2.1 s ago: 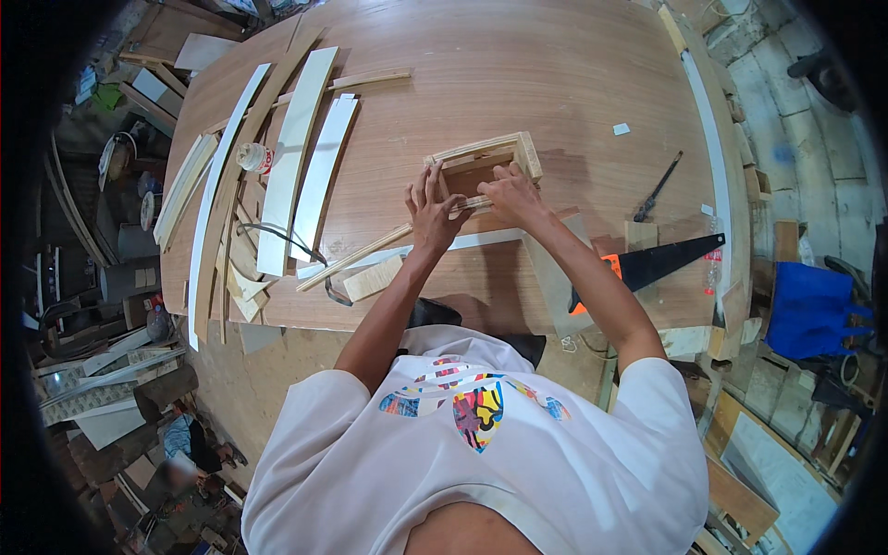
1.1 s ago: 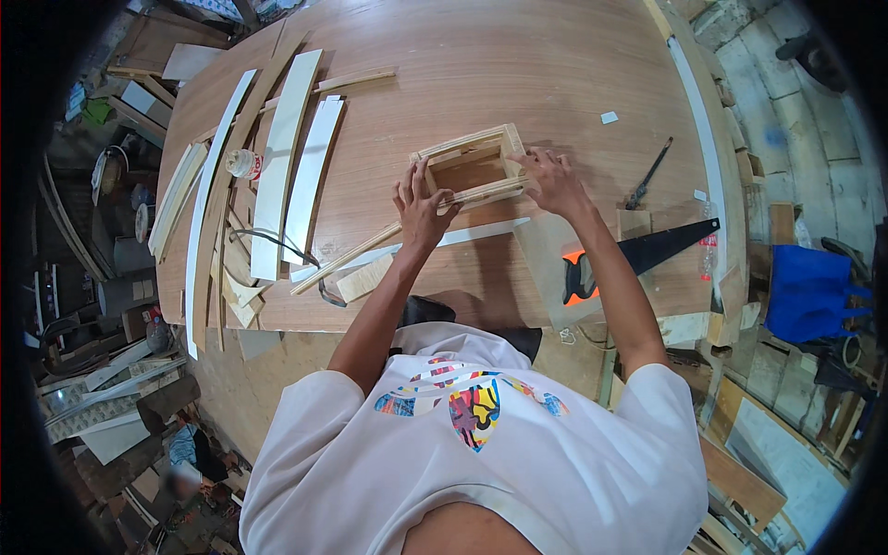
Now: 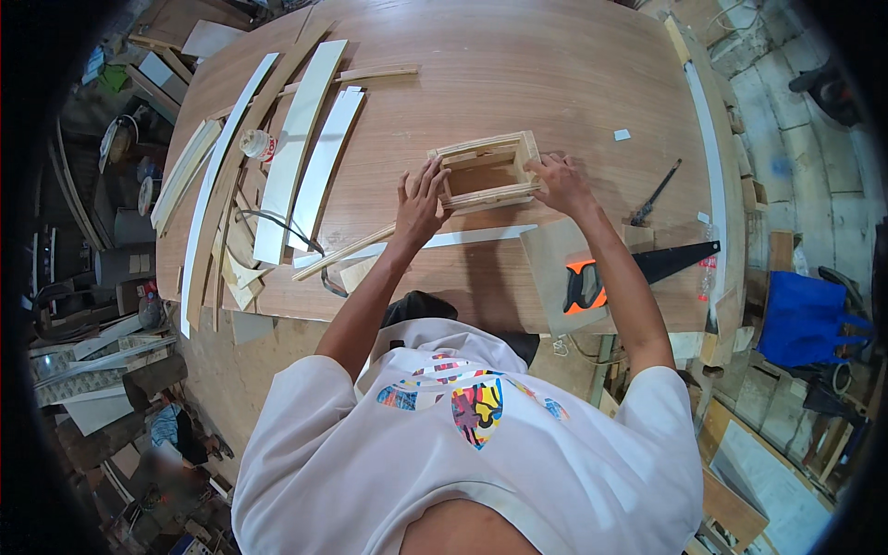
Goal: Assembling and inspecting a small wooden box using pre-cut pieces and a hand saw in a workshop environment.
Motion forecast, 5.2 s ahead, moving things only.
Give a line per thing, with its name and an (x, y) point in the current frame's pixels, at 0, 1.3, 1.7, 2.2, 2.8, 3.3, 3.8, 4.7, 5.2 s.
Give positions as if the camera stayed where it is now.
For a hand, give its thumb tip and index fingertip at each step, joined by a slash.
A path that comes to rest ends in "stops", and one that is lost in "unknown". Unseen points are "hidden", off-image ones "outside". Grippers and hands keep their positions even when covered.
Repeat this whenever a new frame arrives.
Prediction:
left hand: (450, 210)/(447, 169) (450, 210)/(447, 170) (457, 210)/(447, 169) (460, 208)/(450, 173) (460, 208)/(454, 200) (461, 208)/(453, 187) (456, 208)/(446, 176) (450, 212)/(443, 177) unknown

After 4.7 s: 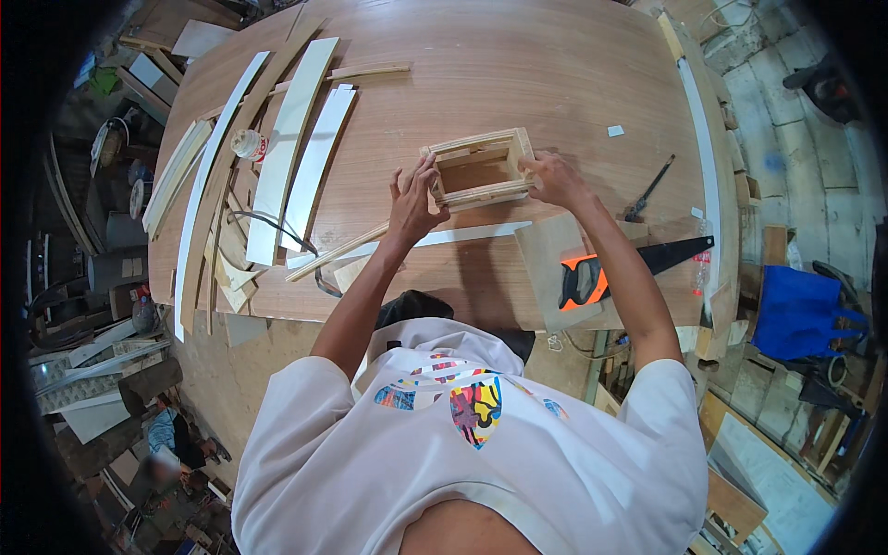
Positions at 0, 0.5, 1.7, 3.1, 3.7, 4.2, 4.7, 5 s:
right hand: (532, 189)/(525, 169) (532, 189)/(524, 169) (530, 190)/(524, 168) (531, 189)/(524, 168) (534, 192)/(516, 162) (551, 206)/(546, 179) (517, 231)/(523, 194) (533, 207)/(528, 190)

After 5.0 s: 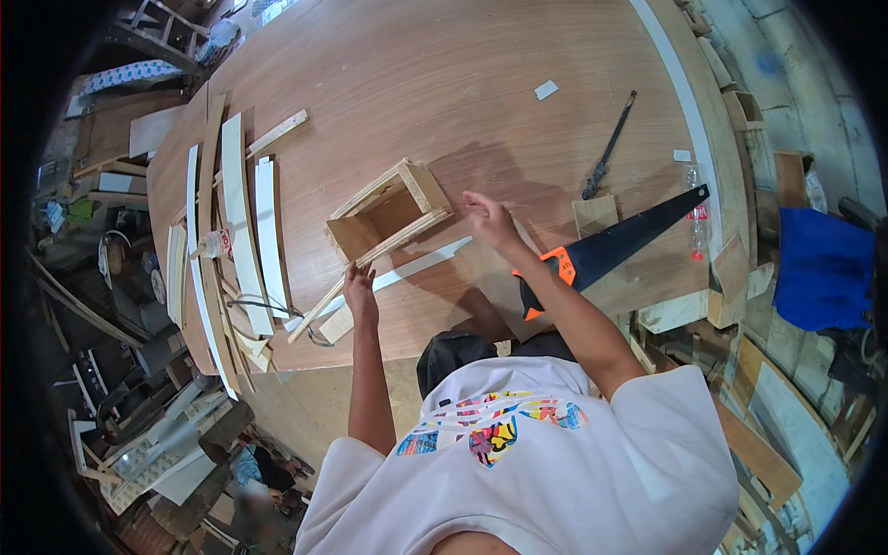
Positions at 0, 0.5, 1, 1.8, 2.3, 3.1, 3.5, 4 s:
left hand: (370, 278)/(357, 254) (400, 270)/(390, 248) (403, 264)/(393, 233) (381, 237)/(389, 226) (378, 238)/(381, 228) (401, 264)/(373, 214) stops
right hand: (477, 212)/(469, 192) (486, 206)/(478, 197) (491, 184)/(483, 180) (480, 169)/(470, 175) (476, 188)/(468, 178) (492, 217)/(449, 162) (477, 223)/(441, 161) (467, 223)/(441, 174)

